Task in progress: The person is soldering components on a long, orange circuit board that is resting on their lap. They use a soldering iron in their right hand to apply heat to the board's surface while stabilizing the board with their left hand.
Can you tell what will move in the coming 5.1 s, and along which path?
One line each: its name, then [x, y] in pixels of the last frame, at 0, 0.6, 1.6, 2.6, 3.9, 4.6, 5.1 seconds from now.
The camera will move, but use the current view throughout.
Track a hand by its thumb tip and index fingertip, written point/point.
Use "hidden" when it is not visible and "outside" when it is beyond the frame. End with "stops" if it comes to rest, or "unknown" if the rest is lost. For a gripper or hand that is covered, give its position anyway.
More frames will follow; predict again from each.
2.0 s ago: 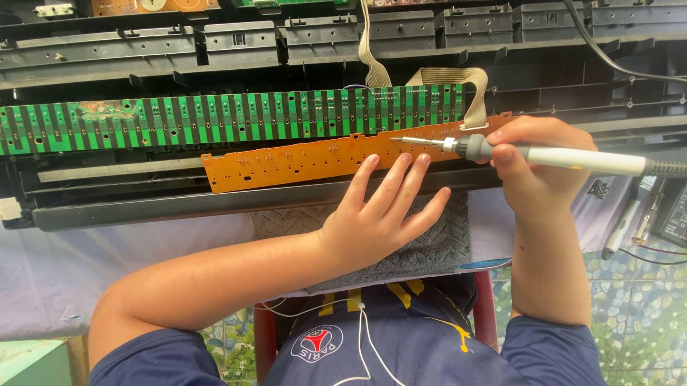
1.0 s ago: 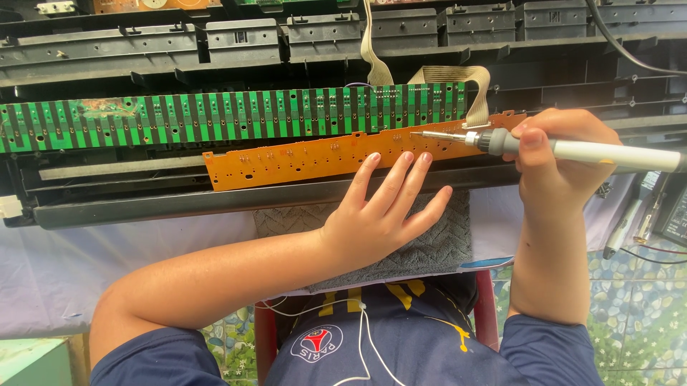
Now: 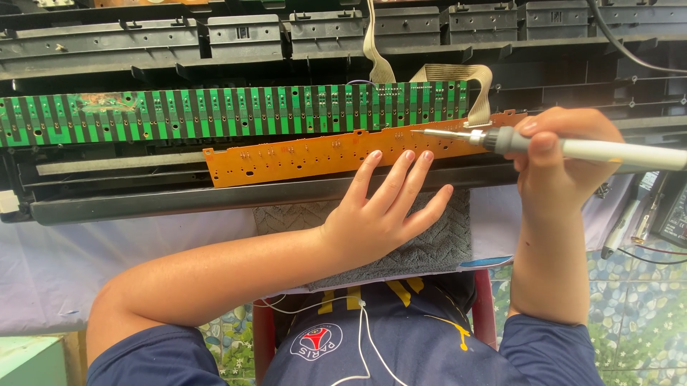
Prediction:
white and grey soldering iron: [561, 148] [542, 150] [563, 146] [518, 165] [466, 111] [480, 106] [477, 106]
left hand: [427, 197]/[448, 187] [428, 198]/[448, 186] [426, 198]/[448, 186] [427, 197]/[446, 188] [427, 191]/[437, 177] stops
right hand: [545, 132]/[534, 131] [515, 135]/[510, 137] [537, 123]/[529, 135] [492, 164]/[488, 152] [442, 82]/[441, 101] [462, 75]/[457, 95] [447, 75]/[448, 95]

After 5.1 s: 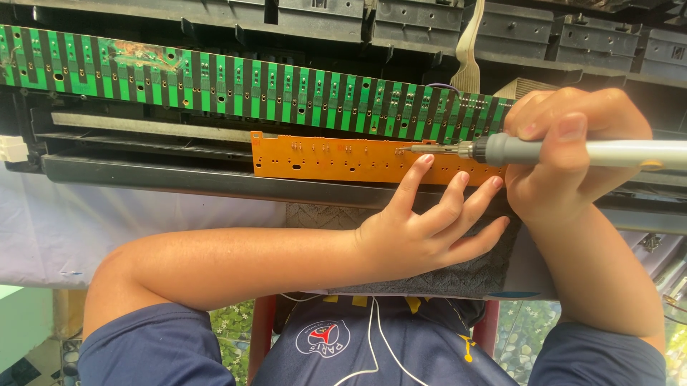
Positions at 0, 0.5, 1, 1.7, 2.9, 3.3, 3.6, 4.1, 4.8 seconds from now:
white and grey soldering iron: [586, 153] [529, 158] [508, 162] [489, 169] [441, 167] [448, 168] [457, 167] [473, 166] [497, 162]
left hand: [477, 222]/[503, 216] [478, 222]/[503, 215] [473, 223]/[503, 214] [468, 222]/[502, 215] [459, 217]/[506, 213] [460, 218]/[504, 214] [461, 217]/[501, 215] [465, 220]/[497, 217] [472, 224]/[500, 216]
right hand: [564, 111]/[546, 129] [515, 142]/[495, 133] [473, 144]/[466, 145] [460, 171]/[453, 149] [417, 179]/[404, 156] [421, 176]/[408, 156] [432, 173]/[417, 153] [448, 163]/[428, 147] [481, 152]/[449, 142]

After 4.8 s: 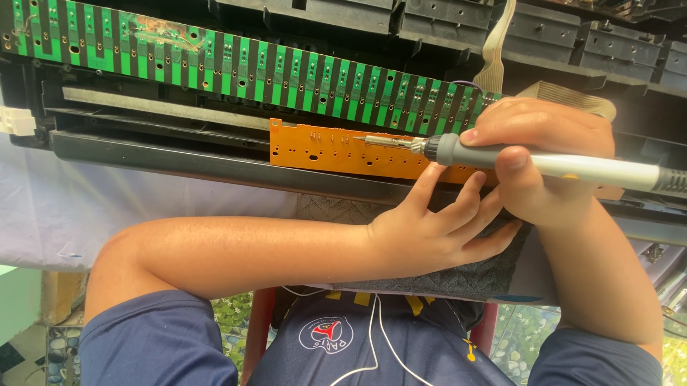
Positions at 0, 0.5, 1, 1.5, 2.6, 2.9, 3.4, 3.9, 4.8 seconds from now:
white and grey soldering iron: [524, 162] [546, 156] [572, 151] [606, 149] [615, 139] [606, 140] [608, 140] [617, 132] [648, 123]
right hand: [511, 150]/[472, 140] [545, 135]/[497, 137] [574, 120]/[517, 134] [614, 110]/[548, 137] [680, 106]/[591, 125] [663, 102]/[573, 128] [669, 100]/[577, 127] [676, 85]/[584, 124] outside/[649, 111]

